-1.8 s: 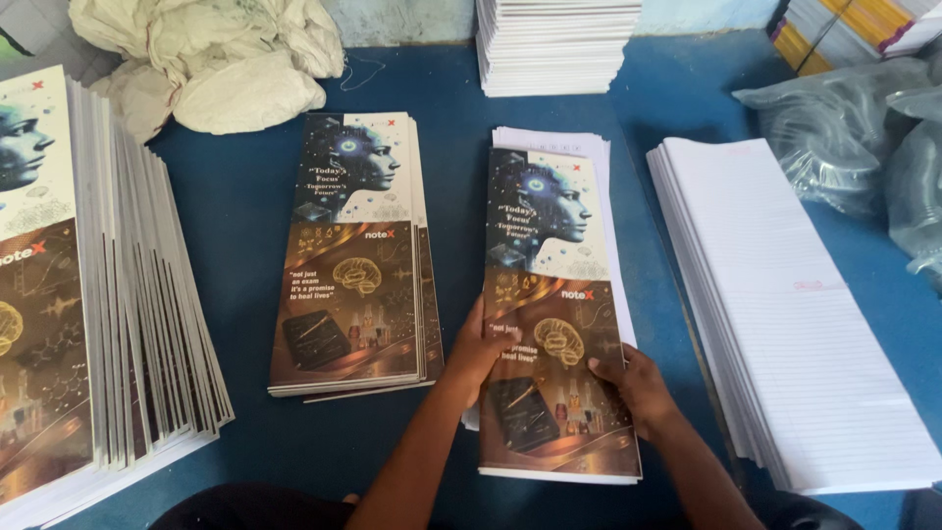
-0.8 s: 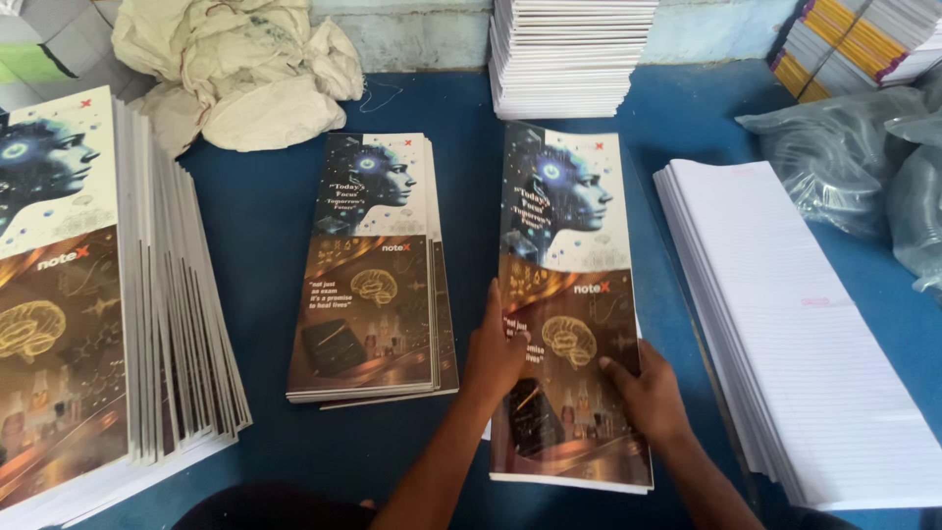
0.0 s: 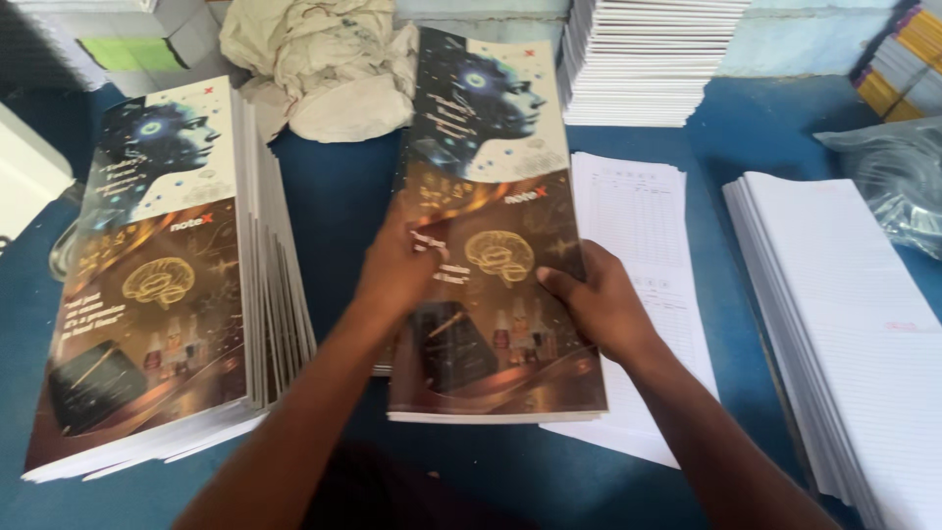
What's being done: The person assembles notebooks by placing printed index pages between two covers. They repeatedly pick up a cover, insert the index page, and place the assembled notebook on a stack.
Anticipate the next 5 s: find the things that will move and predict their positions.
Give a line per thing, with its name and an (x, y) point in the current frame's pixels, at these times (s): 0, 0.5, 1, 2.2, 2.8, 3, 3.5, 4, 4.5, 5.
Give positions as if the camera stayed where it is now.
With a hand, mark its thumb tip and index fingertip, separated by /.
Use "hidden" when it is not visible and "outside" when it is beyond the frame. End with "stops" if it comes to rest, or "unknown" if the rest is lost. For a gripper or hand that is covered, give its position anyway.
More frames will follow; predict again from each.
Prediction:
assembled noteX notebook: (490, 221) (357, 212) (234, 213) (173, 256) (180, 254) (160, 263) stops
left hand: (440, 250)/(423, 188) (286, 245)/(249, 177) (134, 251)/(109, 179) (72, 291)/(63, 256) (125, 234)/(58, 177) (212, 182)/(174, 159) (458, 233)/(445, 233) (567, 319)/(560, 320) (612, 408)/(608, 377) (616, 438)/(613, 432)
right hand: (543, 270)/(546, 260) (392, 250)/(401, 241) (262, 252)/(262, 241) (170, 302)/(203, 266) (313, 268)/(346, 226) (403, 256)/(434, 221) (530, 277)/(558, 249) (635, 354)/(661, 329) (695, 407)/(723, 389) (704, 404)/(732, 399)

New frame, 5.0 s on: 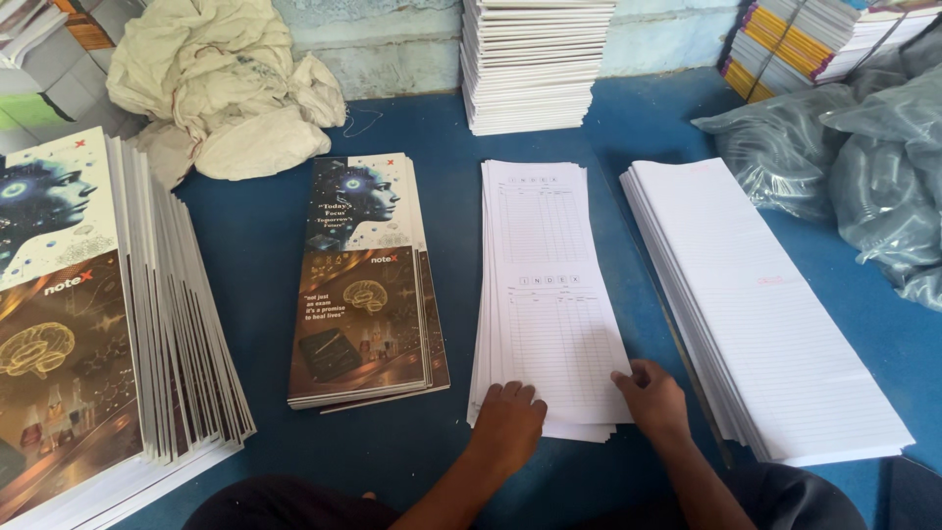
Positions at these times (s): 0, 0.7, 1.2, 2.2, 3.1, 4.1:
folded printed index sheet: (549, 287) (548, 275) (550, 275) (529, 294) (522, 292) (518, 302)
left hand: (536, 420)/(534, 416) (529, 390)/(523, 395) (550, 393)/(538, 361) (458, 337)/(457, 336) (415, 353)/(417, 353) (404, 374)/(390, 373)
right hand: (613, 374)/(638, 366) (624, 371)/(622, 379) (603, 374)/(611, 386) (617, 368)/(616, 375) (633, 375)/(640, 381) (633, 399)/(644, 397)

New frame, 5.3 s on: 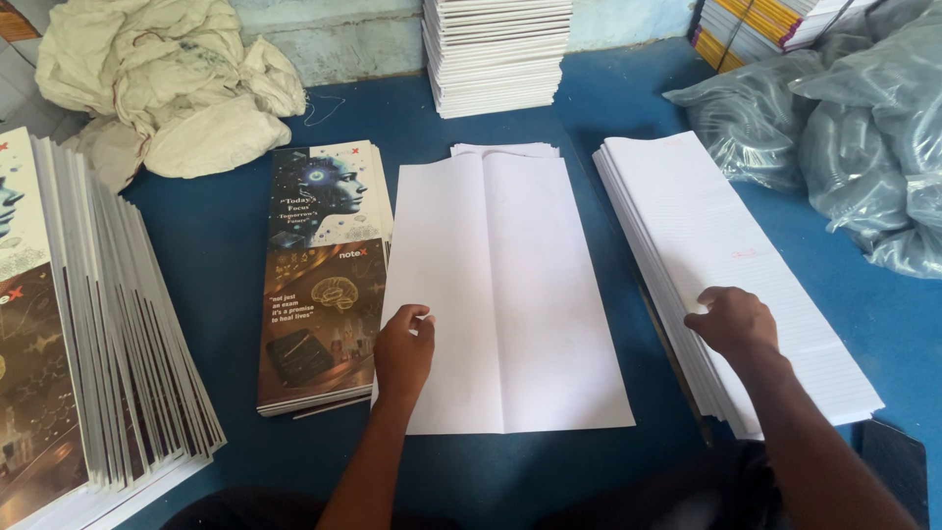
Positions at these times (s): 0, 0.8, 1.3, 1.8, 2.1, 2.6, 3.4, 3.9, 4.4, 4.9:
folded printed index sheet: (497, 287) (496, 287) (498, 284) (498, 287) (496, 286) (486, 285) (472, 299) (530, 297) (522, 298) (518, 300)
folded bundle of ruled pages: (726, 269) (716, 276) (706, 273) (716, 272) (724, 273) (698, 243) (554, 281) hidden hidden hidden
left hand: (430, 318)/(425, 311) (406, 347)/(375, 331) (410, 358)/(359, 332) (407, 355)/(357, 328) (408, 337)/(387, 322) (409, 320)/(403, 297) (480, 315)/(470, 282) (467, 311)/(458, 302) (448, 303)/(452, 303) (443, 306)/(458, 302)
right hand: (682, 320)/(700, 299) (672, 292)/(696, 288) (694, 302)/(772, 302) (725, 287)/(764, 300) (747, 271)/(756, 269) (738, 256)/(737, 234) (587, 290)/(594, 275) (569, 302)/(573, 287) (562, 307)/(557, 286) (554, 312)/(544, 298)

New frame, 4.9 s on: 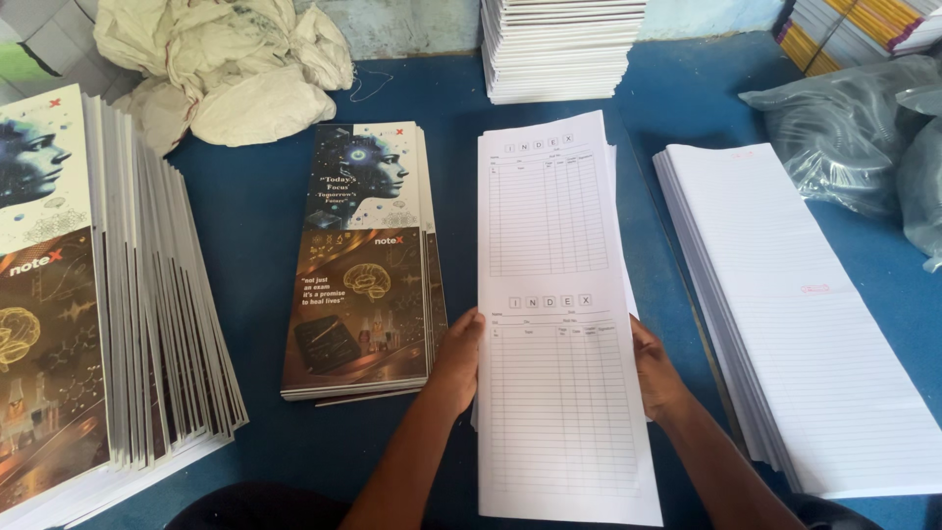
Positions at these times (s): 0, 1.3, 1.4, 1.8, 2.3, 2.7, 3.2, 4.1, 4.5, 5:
folded printed index sheet: (559, 312) (555, 310) (555, 310) (559, 309) (559, 307) (562, 313) (547, 332) (559, 329) (566, 329) (555, 335)
left hand: (480, 312)/(495, 308) (476, 311)/(498, 310) (477, 310)/(499, 309) (481, 309)/(505, 309) (483, 309)/(504, 310) (499, 316)/(510, 318) (506, 336)/(506, 332) (508, 326)/(509, 323) (511, 323)/(515, 318) (512, 334)/(512, 328)
right hand: (600, 332)/(589, 314) (595, 344)/(591, 313) (594, 345)/(592, 314) (602, 336)/(595, 313) (601, 333)/(592, 315) (598, 336)/(586, 324) (581, 345)/(580, 318) (638, 319)/(611, 329) (653, 308)/(611, 322) (582, 358)/(588, 352)

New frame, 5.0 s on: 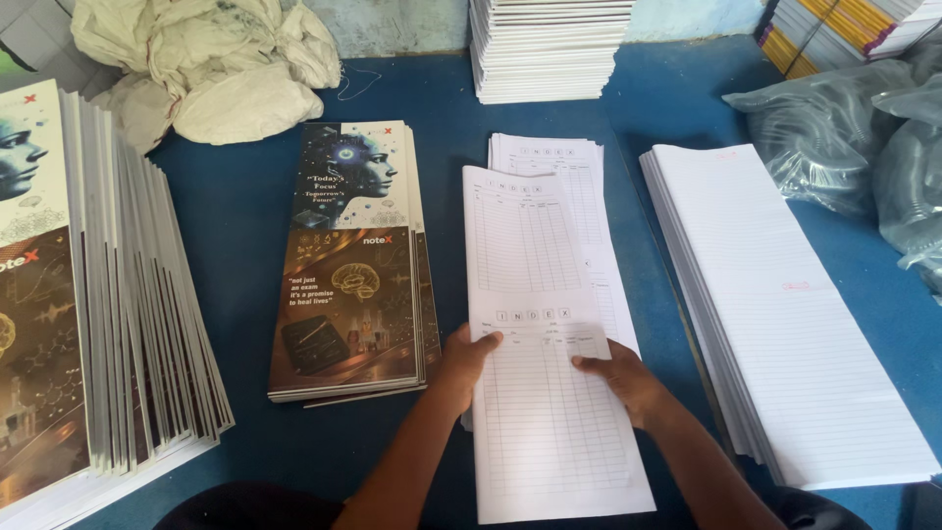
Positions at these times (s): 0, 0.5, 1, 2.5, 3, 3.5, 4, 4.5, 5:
folded printed index sheet: (542, 336) (560, 303) (569, 311) (575, 298) (572, 298) (573, 295) (576, 296) (579, 297) (611, 286)
printed noteX cover: (346, 249) (346, 249) (346, 249) (356, 249) (356, 249) (351, 241) (378, 234) (460, 245) (500, 255)
left hand: (499, 335)/(499, 328) (514, 330)/(513, 317) (527, 374)/(509, 337) (441, 335)/(390, 304) (427, 326)/(405, 322) (394, 284)/(385, 277) (359, 263)/(357, 252) (431, 284)/(435, 272) (509, 328)/(505, 317)
right hand: (568, 358)/(575, 351) (587, 339)/(595, 319) (594, 341)/(604, 326) (604, 345)/(612, 314) (603, 342)/(610, 312) (604, 338)/(612, 309) (607, 337)/(614, 308) (609, 336)/(616, 309) (639, 325)/(647, 291)

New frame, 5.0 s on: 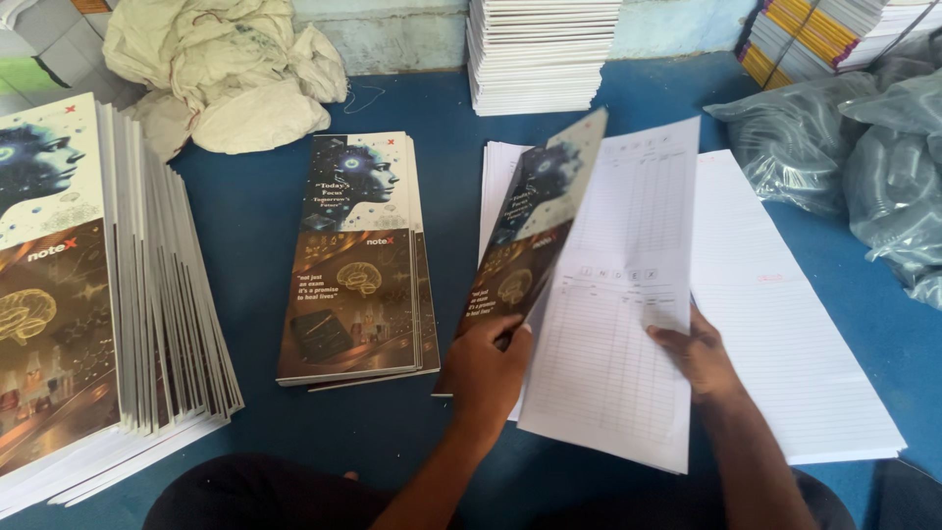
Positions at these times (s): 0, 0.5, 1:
folded printed index sheet: (618, 291) (637, 290) (650, 281)
printed noteX cover: (518, 258) (513, 276) (500, 267)
left hand: (523, 330)/(518, 320) (526, 344)/(522, 343) (511, 333)/(513, 336)
right hand: (647, 329)/(653, 296) (663, 335)/(672, 306) (678, 330)/(686, 297)

